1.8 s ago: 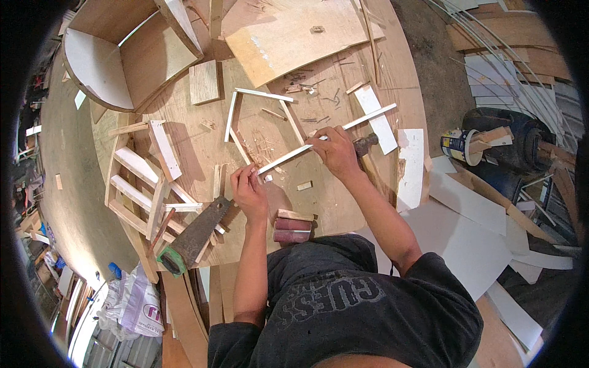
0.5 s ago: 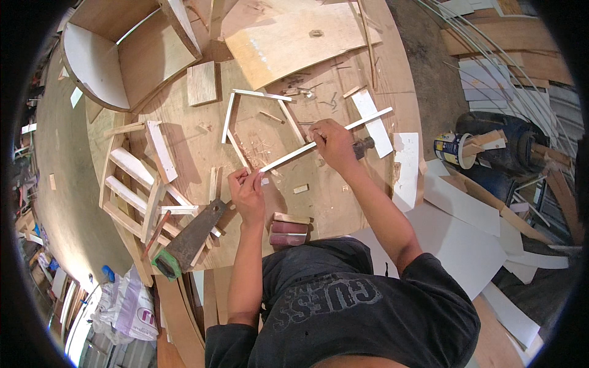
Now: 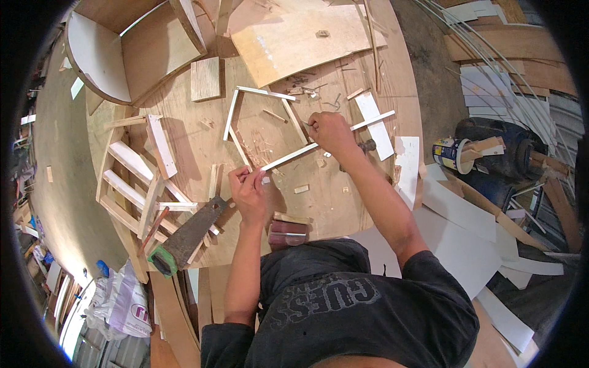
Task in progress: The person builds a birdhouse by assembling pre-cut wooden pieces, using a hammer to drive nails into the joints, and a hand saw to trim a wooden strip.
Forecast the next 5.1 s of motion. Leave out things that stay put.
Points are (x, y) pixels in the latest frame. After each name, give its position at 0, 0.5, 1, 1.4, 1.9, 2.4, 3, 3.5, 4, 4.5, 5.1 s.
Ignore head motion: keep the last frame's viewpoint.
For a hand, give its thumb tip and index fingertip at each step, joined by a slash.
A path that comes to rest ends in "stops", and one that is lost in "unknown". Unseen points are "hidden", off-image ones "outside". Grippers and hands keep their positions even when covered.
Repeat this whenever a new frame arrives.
small metal nail: (306, 124) (311, 125) (314, 143) hidden hidden hidden hidden hidden hidden hidden hidden
right hand: (314, 129)/(312, 125) (315, 131)/(318, 126) (312, 150)/(314, 144) (312, 147)/(306, 142) stops

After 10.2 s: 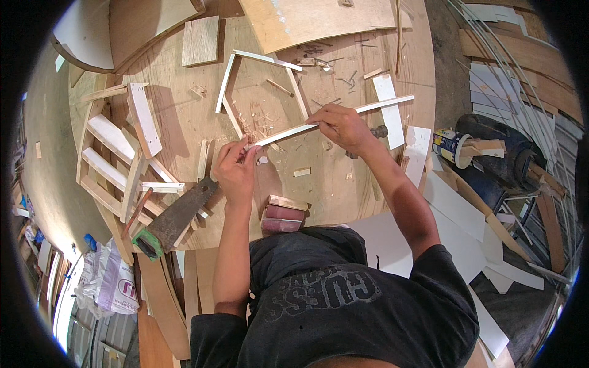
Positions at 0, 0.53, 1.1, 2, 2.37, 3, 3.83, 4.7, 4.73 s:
left hand: (255, 149)/(246, 136) (254, 148)/(246, 135) (255, 148)/(246, 136) (280, 146)/(279, 132) (280, 144)/(286, 129) (285, 140)/(289, 130) (281, 141)/(277, 126) (252, 150)/(248, 141) (252, 151)/(248, 141)
right hand: (322, 124)/(311, 121) (323, 125)/(311, 122) (321, 127)/(311, 124) (319, 134)/(308, 124) (316, 135)/(311, 126) (325, 139)/(324, 130) (327, 139)/(330, 133) (324, 128)/(324, 123) (323, 127)/(323, 123)

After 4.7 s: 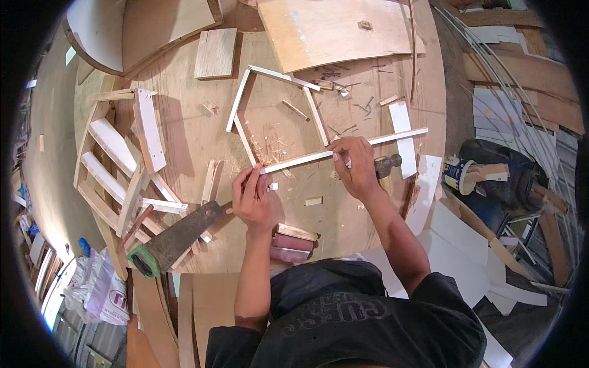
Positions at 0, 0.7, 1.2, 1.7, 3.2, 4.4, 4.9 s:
right hand: (337, 154)/(338, 150) (336, 150)/(337, 145) (334, 149)/(334, 144) (333, 150)/(333, 146) (330, 150)/(330, 145) (327, 149)/(325, 145) (327, 149)/(324, 145)

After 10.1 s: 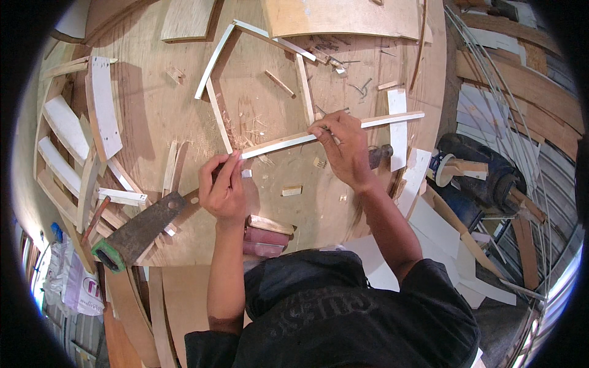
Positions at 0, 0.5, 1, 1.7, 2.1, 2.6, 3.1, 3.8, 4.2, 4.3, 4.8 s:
long white-edged wooden strip: (333, 131) (332, 133) (330, 136) (333, 135) (328, 136) (325, 136) (324, 137) (323, 137) (322, 137) (322, 138) (333, 132)
left hand: (239, 161)/(234, 152) (237, 164)/(235, 156) (239, 165)/(238, 162) (274, 166)/(274, 150) (285, 156)/(290, 140) (285, 157)/(291, 141) (285, 157)/(292, 141) (285, 157)/(292, 141) (284, 158)/(292, 140) (283, 159)/(292, 141) (292, 153)/(297, 137)
right hand: (315, 132)/(313, 130) (313, 134)/(313, 131) (313, 138)/(313, 136) (318, 147)/(312, 133) (315, 146)/(311, 134) (317, 146)/(313, 136) (319, 152)/(311, 144) (318, 144)/(312, 134) (318, 154)/(312, 146) (324, 153)/(318, 143) (331, 145)/(326, 128)

